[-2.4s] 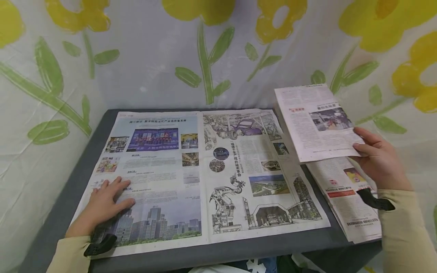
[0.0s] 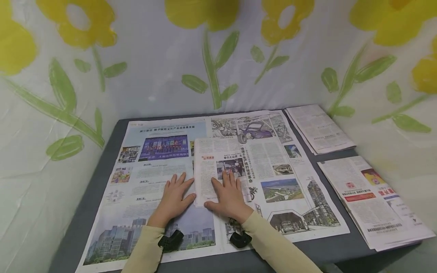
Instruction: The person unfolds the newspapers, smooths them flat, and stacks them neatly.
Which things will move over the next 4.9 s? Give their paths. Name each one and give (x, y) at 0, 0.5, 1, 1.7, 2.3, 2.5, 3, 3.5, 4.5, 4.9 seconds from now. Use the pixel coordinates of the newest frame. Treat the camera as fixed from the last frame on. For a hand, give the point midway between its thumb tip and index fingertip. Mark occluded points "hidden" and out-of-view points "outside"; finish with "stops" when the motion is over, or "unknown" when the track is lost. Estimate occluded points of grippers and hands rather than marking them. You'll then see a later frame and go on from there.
newspaper with red masthead and flower photos: (219, 170) (219, 170) (220, 172) (220, 171) (220, 171) (220, 171) (220, 171) (219, 169) (241, 165) (243, 165)
right hand: (205, 189) (205, 191) (208, 186) (219, 182) (219, 183) (219, 183) (219, 182) (225, 172) (273, 169) (272, 169)

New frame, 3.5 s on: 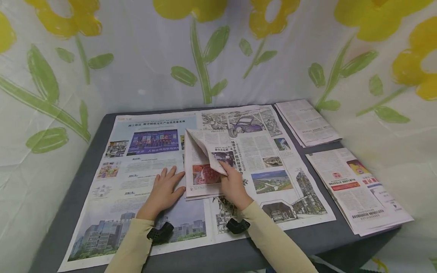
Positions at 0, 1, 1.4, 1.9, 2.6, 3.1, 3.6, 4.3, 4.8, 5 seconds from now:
newspaper with red masthead and flower photos: (210, 162) (232, 158) (233, 158) (236, 159) (234, 158) (234, 158) (234, 158) (234, 160) (232, 160) (231, 162)
right hand: (216, 165) (263, 161) (262, 161) (278, 160) (283, 158) (232, 170) (225, 186) (242, 194) (241, 191) (240, 189)

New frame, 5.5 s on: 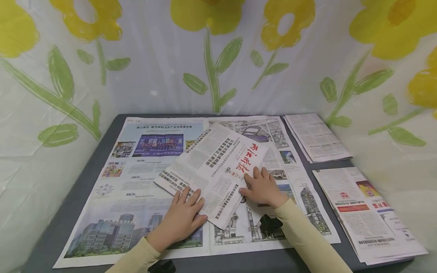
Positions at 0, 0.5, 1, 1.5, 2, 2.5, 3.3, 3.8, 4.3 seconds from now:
newspaper with red masthead and flower photos: (213, 171) (211, 167) (212, 164) (211, 163) (211, 163) (211, 163) (203, 159) (187, 162) (175, 164)
left hand: (202, 206) (219, 206) (225, 199) (244, 189) (239, 185) (232, 179) (164, 150) unknown
right hand: (238, 180) (236, 167) (243, 172) (246, 170) (247, 167) (246, 167) (242, 175) unknown

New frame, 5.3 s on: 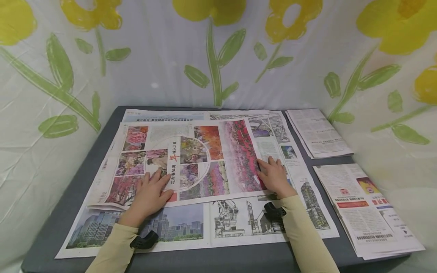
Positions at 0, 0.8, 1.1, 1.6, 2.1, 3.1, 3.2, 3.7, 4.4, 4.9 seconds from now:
newspaper with red masthead and flower photos: (183, 159) (183, 159) (181, 161) (177, 172) (174, 184) (198, 170) (202, 171) (211, 169) (224, 167) (223, 167)
left hand: (168, 182) (171, 190) (177, 191) (194, 199) (211, 228) (227, 187) unknown
right hand: (254, 165) (252, 165) (231, 174) (213, 186) (221, 178) (238, 170) (244, 172) (268, 182) (275, 186) (275, 185)

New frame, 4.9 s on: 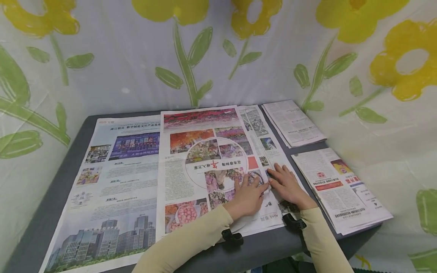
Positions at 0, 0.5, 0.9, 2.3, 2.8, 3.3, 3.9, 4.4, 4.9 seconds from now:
newspaper with red masthead and flower photos: (213, 165) (216, 168) (197, 169) hidden hidden (172, 172) stops
left hand: (263, 188) (230, 163) (135, 158) unknown
right hand: (265, 174) (263, 172) (230, 186) (257, 186) (257, 186) (257, 186) (257, 185) (304, 171) (343, 185)

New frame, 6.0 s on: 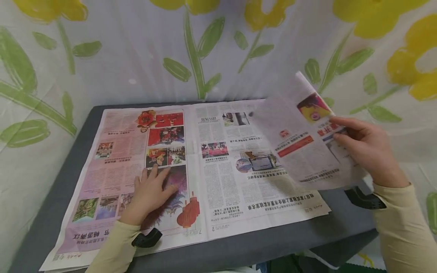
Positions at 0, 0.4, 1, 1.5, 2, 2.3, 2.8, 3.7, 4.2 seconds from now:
folded newspaper with red banner and yellow picture: (309, 138) (208, 150) (210, 166) (208, 166) (208, 166) (209, 166) (212, 161) (227, 164) (234, 166)
right hand: (324, 128) (236, 140) (220, 158) (194, 179) (196, 178) (202, 170) (226, 155) unknown

